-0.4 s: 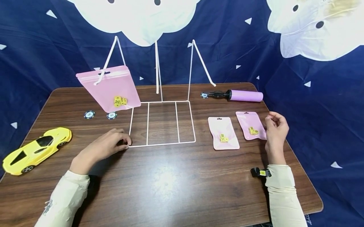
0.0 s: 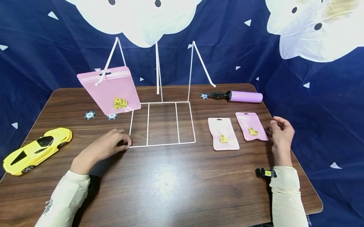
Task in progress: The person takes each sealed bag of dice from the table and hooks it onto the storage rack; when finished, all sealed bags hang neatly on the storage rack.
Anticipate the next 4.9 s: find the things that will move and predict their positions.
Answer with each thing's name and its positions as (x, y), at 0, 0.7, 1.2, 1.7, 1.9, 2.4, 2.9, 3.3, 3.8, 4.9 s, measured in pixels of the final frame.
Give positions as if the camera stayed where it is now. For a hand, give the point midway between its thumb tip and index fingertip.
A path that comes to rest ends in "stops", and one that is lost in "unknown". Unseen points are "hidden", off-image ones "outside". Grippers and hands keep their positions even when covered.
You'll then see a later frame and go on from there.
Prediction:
pink bag of yellow dice: (251, 126) (251, 126) (251, 126) (252, 127) (252, 127) (254, 126) (255, 125) (257, 121) (263, 116) (264, 108)
right hand: (268, 119) (262, 126) (260, 127) (260, 128) (261, 128) (263, 125) (265, 123) (268, 121) (272, 117) (276, 110)

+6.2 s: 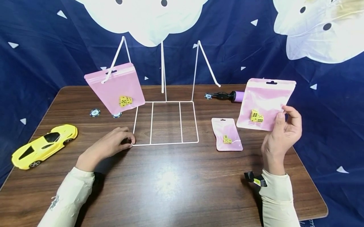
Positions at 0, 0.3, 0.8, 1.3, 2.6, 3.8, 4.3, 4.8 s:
pink bag of yellow dice: (266, 105) (262, 104) (258, 104) (249, 103) (202, 112) (166, 116) stops
right hand: (277, 108) (273, 107) (270, 107) (263, 106) (218, 111) (189, 114) (185, 114) (183, 113)

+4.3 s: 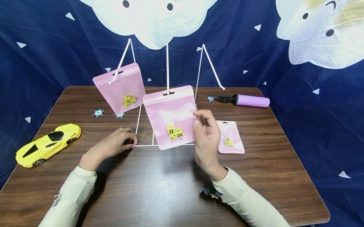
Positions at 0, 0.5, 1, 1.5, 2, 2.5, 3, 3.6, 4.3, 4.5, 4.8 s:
pink bag of yellow dice: (171, 117) (171, 116) (169, 101) stops
right hand: (189, 116) (187, 114) (196, 111) (196, 112) (200, 111) (204, 112) (204, 115) (210, 118) (219, 120) (220, 121) (223, 121)

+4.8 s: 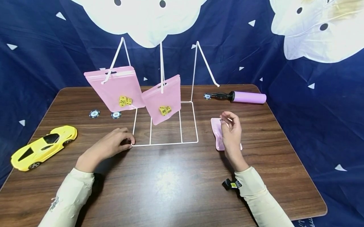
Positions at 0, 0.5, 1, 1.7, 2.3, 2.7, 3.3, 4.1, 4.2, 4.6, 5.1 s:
pink bag of yellow dice: (225, 134) (225, 134) (225, 134) (225, 134) (225, 134) (225, 134) (225, 134) (228, 138) (228, 137) (230, 132) (240, 120)
right hand: (220, 118) (225, 117) (231, 117) (239, 123) (236, 129) (234, 132) (234, 133) (235, 133) (236, 133) (239, 128) (250, 119)

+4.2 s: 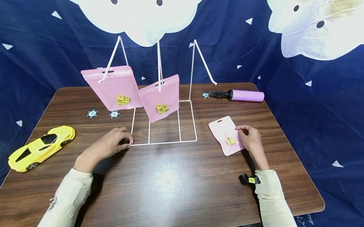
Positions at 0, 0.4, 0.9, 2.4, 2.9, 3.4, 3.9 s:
pink bag of yellow dice: (226, 135) (228, 130) (238, 118) (229, 104) (217, 104) (212, 104) (208, 96)
right hand: (234, 131) (237, 126) (248, 117) (240, 105) (230, 104) (224, 104) unknown

